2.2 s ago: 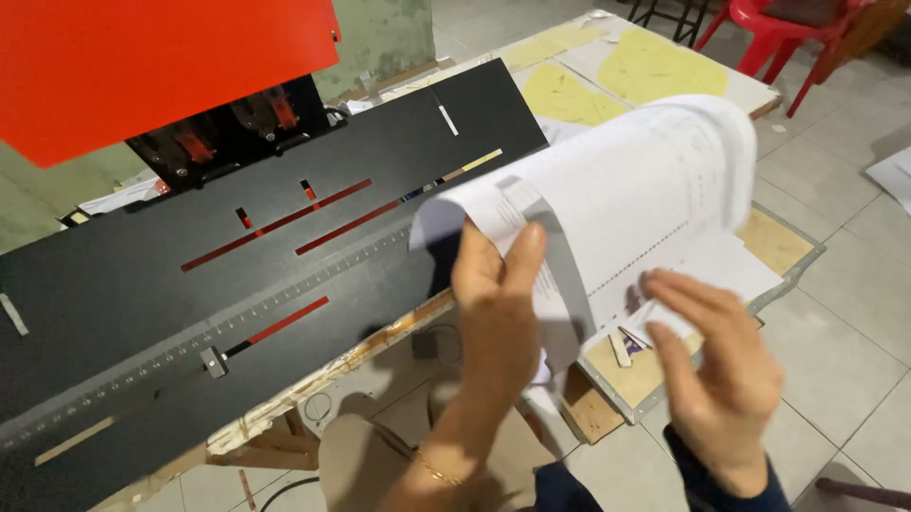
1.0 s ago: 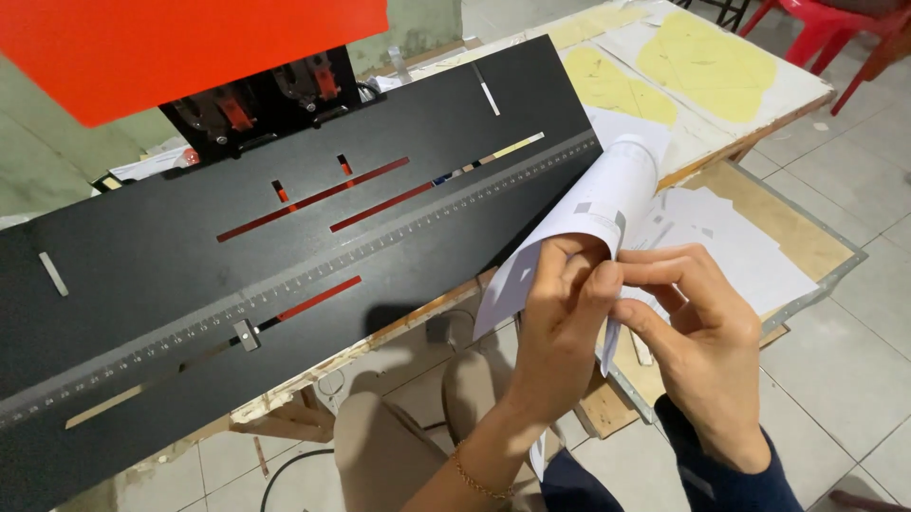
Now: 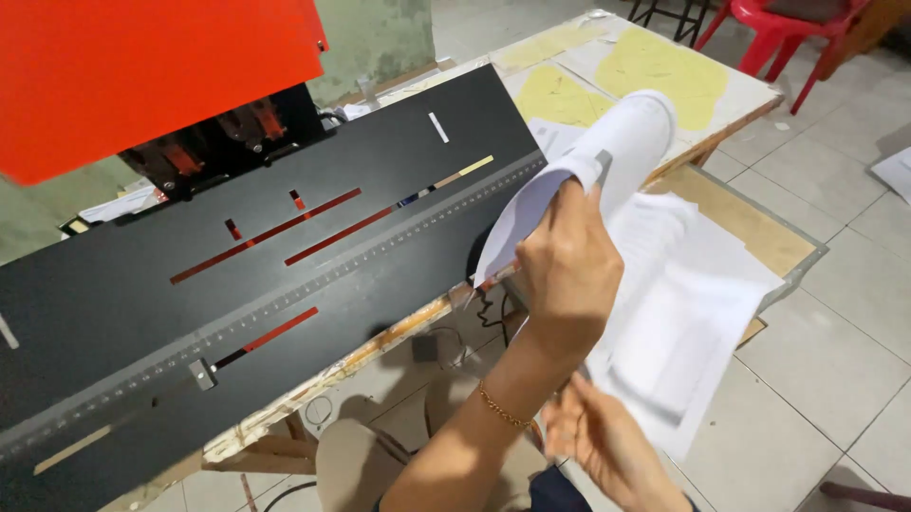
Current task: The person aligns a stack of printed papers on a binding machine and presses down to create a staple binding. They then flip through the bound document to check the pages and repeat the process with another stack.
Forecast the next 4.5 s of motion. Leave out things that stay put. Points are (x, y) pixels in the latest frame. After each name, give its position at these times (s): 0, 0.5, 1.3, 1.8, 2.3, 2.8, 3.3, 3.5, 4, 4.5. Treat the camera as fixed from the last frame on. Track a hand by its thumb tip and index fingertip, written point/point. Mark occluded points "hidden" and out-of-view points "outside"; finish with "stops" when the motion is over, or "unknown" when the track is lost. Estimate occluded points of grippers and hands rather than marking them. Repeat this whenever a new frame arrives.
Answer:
printed white paper booklet: (633, 263) (596, 220) (660, 303) (591, 170) (479, 197) (329, 245) (334, 269) (339, 271) (335, 275) (338, 281)
left hand: (587, 196)/(580, 217) (575, 251)/(569, 300) (606, 279)/(608, 220) (506, 150)/(558, 51) (396, 181)/(376, 127) (197, 219)/(186, 191) (144, 210)/(164, 201) (155, 206)/(180, 193) (149, 210)/(165, 208) (125, 210)/(150, 209)
right hand: (575, 386)/(572, 407) (583, 350)/(606, 299) (719, 326)/(705, 282) (677, 159)/(708, 65) (532, 138)/(534, 88) (377, 162)/(367, 129) (355, 98)/(360, 93) (337, 76)/(350, 89) (324, 84)/(313, 80) (320, 131)/(317, 134)

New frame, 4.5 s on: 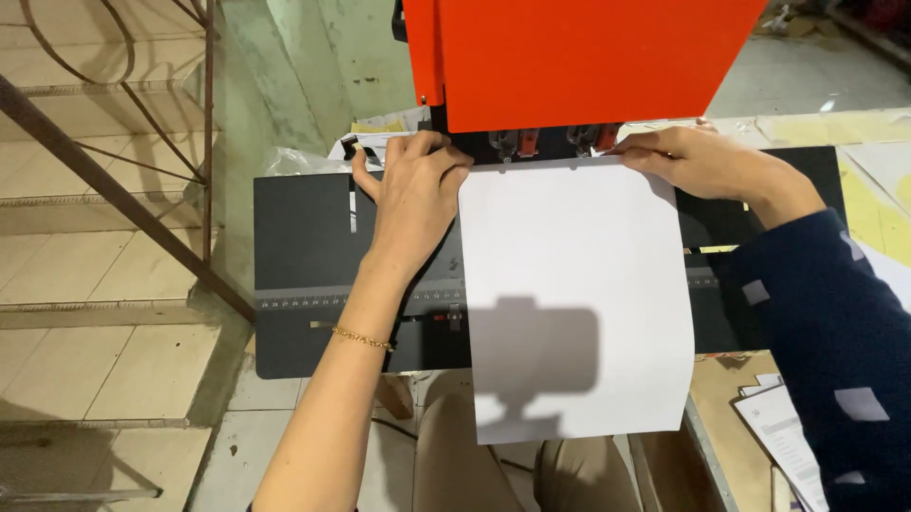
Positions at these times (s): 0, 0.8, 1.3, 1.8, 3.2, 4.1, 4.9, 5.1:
printed white paper booklet: (576, 296) (572, 294) (568, 293) (567, 294) (553, 296) (554, 295) (575, 309) (575, 318)
left hand: (458, 168)/(470, 173) (462, 167)/(471, 164) (447, 169)/(466, 178) (460, 171)/(477, 175) (528, 320)/(551, 263) (536, 330)/(542, 297) (517, 473)/(514, 450) (533, 416)/(532, 393)
right hand: (629, 158)/(614, 157) (610, 171)/(612, 159) (625, 176)/(630, 172) (641, 170)/(637, 160) (557, 304)/(560, 255) (560, 304)/(561, 255) (646, 317)/(654, 273) (660, 338)/(663, 292)

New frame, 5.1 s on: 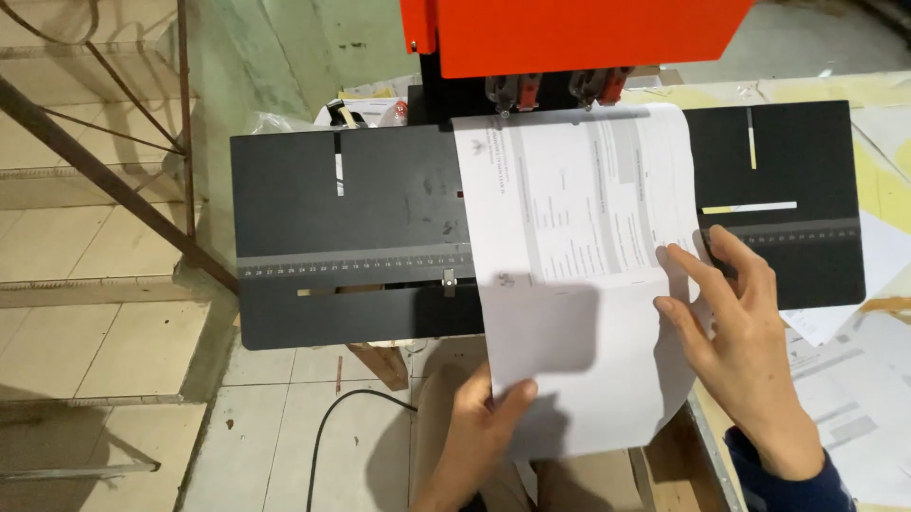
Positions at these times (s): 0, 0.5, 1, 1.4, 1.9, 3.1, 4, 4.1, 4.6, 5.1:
printed white paper booklet: (581, 282) (694, 335) outside outside stops
printed white paper booklet: (874, 273) (874, 273) (874, 273) (883, 249) (866, 347) outside outside outside outside outside
left hand: (531, 384)/(530, 363) (688, 434)/(699, 430) (700, 455)/(711, 454) (670, 452)/(675, 454) (677, 401)/(670, 384) (769, 459)/(780, 465) (742, 419)/(779, 396) (742, 415)/(778, 389) outside/(897, 445) outside
right hand: (665, 303)/(670, 256) (745, 455)/(708, 434) outside (774, 325)/(797, 319) (759, 389)/(759, 389) (858, 427)/(899, 418) (830, 455)/(838, 429) (832, 455)/(817, 440) outside outside

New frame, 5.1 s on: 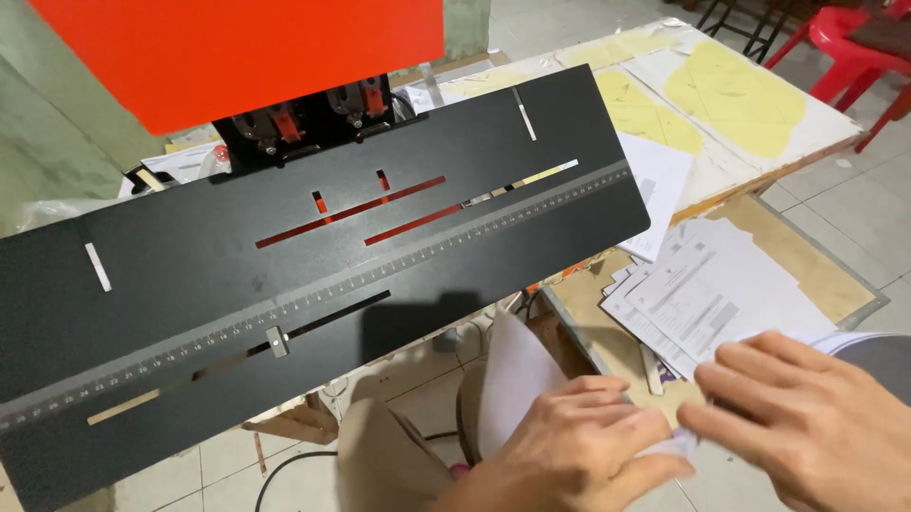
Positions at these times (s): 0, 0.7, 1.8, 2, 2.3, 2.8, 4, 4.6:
printed white paper booklet: (683, 405) (651, 347) (476, 394) (457, 442) (457, 450) (455, 445) (450, 445) (470, 436)
left hand: (681, 459)/(652, 437) (603, 372)/(601, 388) (464, 489)/(459, 489) outside outside (516, 457)/(517, 434) (520, 428)/(515, 443) outside
right hand: (720, 449)/(707, 427) (701, 366)/(681, 362) (596, 464)/(595, 453) (515, 490)/(524, 491) (544, 406)/(551, 390) (550, 409)/(544, 410) (527, 428)/(528, 415) (669, 405)/(654, 383)

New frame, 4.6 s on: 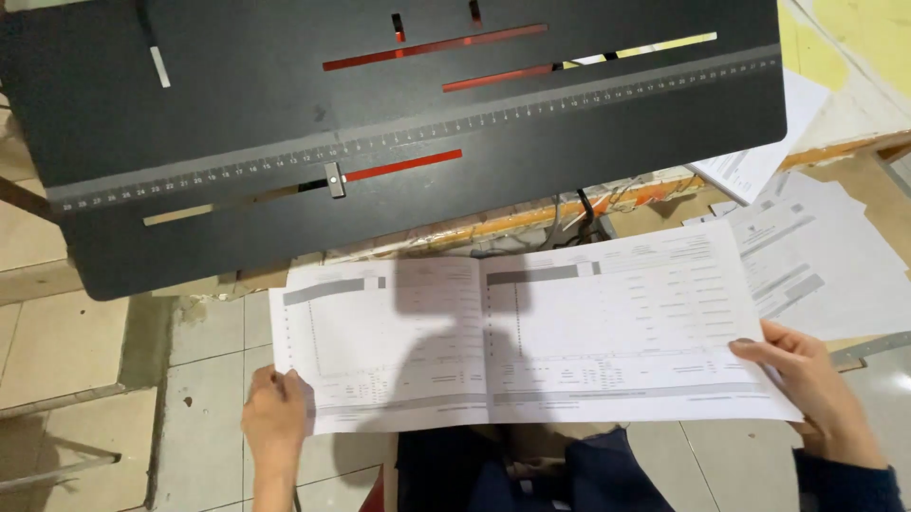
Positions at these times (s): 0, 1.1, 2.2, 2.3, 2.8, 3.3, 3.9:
printed white paper booklet: (505, 338) (700, 145) (436, 122) (441, 144) (439, 131) (484, 121) (523, 105)
left hand: (293, 370)/(295, 375) (612, 64)/(617, 81) (294, 3)/outside outside (265, 5)/(297, 19) (332, 2)/outside (362, 16)/outside
right hand: (731, 351)/(716, 328) (850, 24)/outside outside outside outside outside outside

